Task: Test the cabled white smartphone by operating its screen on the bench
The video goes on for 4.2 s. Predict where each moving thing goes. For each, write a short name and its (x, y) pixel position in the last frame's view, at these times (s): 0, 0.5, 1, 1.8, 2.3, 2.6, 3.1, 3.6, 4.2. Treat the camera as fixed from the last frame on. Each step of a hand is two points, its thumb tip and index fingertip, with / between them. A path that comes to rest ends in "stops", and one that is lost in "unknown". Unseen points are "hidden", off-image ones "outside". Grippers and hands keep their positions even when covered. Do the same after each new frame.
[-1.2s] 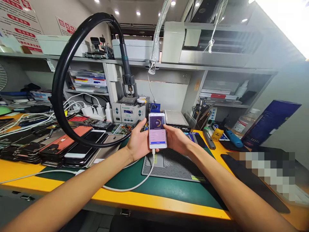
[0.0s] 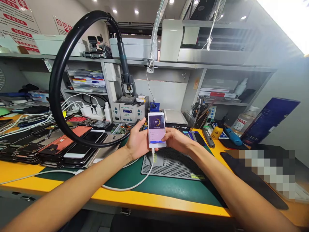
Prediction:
left hand: (146, 118)/(164, 126) (146, 118)/(165, 127) (145, 118)/(164, 127) (146, 118)/(164, 128) (146, 118)/(164, 128) (146, 118)/(164, 129) (152, 125)/(164, 130) (154, 140)/(162, 133) (154, 144)/(160, 136)
right hand: (162, 140)/(153, 133) (162, 146)/(154, 134) (162, 145)/(153, 133) (163, 142)/(153, 133) (160, 135)/(151, 132) (161, 126)/(151, 131) (162, 122)/(150, 130) (162, 124)/(150, 129) (162, 125)/(150, 131)

